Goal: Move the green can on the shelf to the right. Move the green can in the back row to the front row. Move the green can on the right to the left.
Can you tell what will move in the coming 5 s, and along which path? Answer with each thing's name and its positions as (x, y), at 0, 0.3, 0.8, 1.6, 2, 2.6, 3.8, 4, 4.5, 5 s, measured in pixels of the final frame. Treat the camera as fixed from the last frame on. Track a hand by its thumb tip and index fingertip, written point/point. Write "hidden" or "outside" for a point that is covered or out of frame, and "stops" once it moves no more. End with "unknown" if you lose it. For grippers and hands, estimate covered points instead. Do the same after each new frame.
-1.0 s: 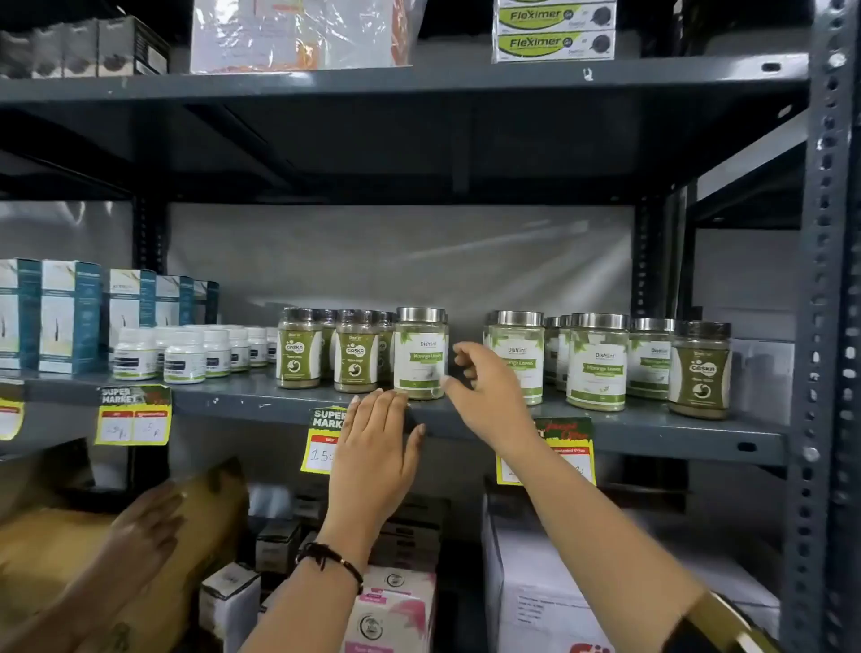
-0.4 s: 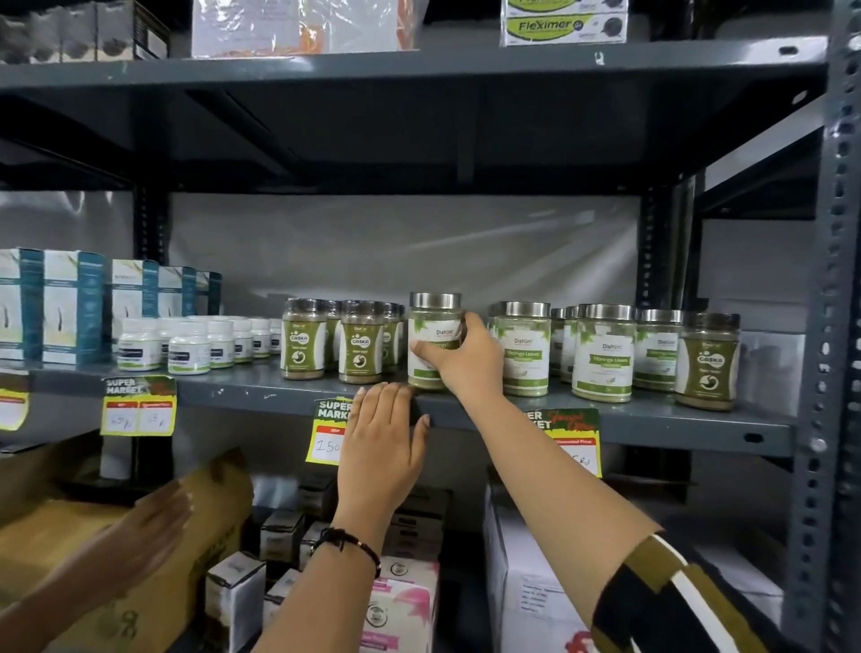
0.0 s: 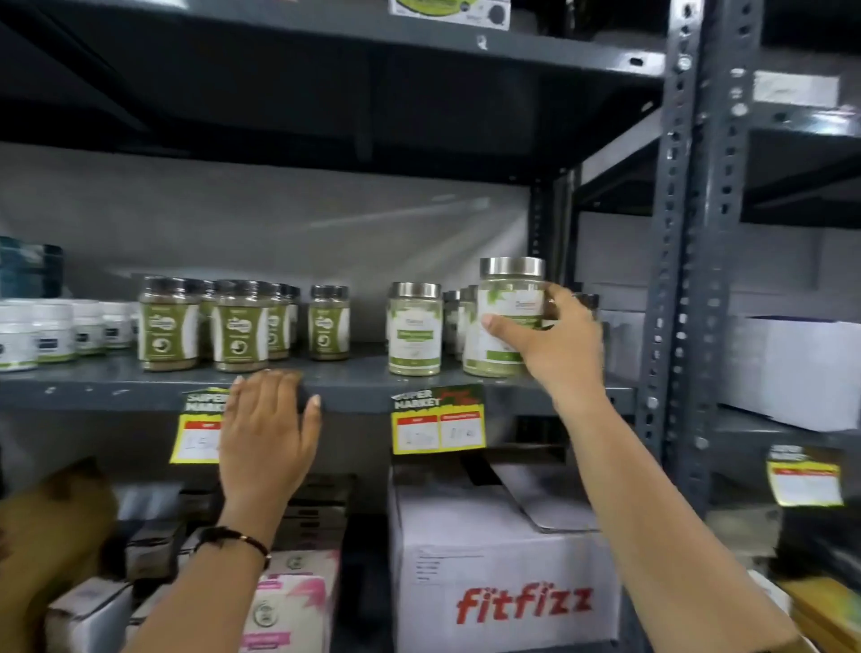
silver-lidded jar with white and green label: (510, 316) (615, 340) (590, 337) (583, 337) (583, 337) (583, 337) (583, 337) (583, 337) (583, 337) (567, 334)
dark-lidded jar with olive green label: (581, 327) (581, 327) (581, 327) (581, 327) (536, 328) (479, 216) (317, 326) stops
right hand: (482, 312)/(519, 296) (580, 335)/(651, 311) (553, 341)/(630, 309) (559, 301)/(563, 298) (532, 311)/(553, 294) (475, 171)/(511, 160) (295, 362)/(331, 345) (303, 362)/(336, 351) (533, 299)/(546, 290) (539, 361)/(586, 327)

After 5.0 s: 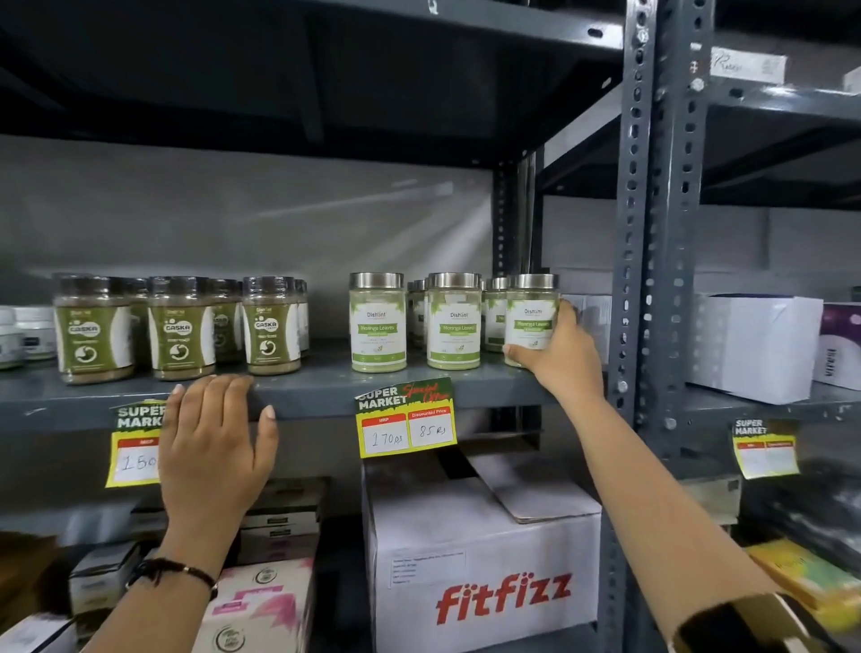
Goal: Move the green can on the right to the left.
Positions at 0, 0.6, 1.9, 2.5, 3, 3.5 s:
right hand: (505, 349)/(550, 312) (507, 349)/(549, 336) (432, 347)/(478, 343) (437, 348)/(477, 345) (293, 325)/(326, 305) (251, 349)/(296, 344)

